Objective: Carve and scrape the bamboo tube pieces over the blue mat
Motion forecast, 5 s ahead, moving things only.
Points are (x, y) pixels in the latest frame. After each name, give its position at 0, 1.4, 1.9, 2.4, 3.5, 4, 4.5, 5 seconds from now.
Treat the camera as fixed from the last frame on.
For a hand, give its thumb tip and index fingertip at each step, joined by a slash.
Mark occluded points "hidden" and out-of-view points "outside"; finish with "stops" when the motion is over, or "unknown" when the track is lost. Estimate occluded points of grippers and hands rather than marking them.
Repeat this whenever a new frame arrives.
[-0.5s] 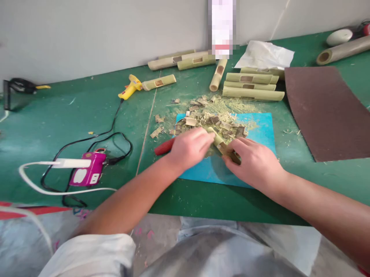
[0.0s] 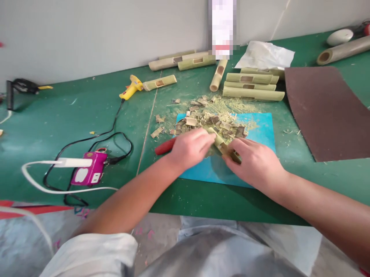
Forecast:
left hand: (212, 139)/(213, 137) (212, 138)/(214, 138) (211, 136)/(212, 135) (212, 137)/(213, 137) (214, 141)/(216, 140) (214, 139)/(216, 139) (206, 131)/(208, 133) (209, 133)/(210, 130)

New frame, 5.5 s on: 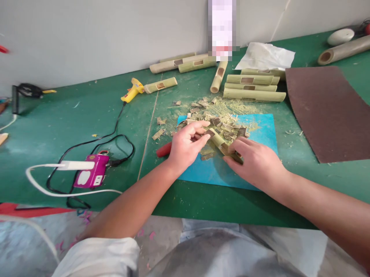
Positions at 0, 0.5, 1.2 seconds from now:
left hand: (209, 136)/(209, 124) (208, 134)/(206, 135) (209, 136)/(209, 134)

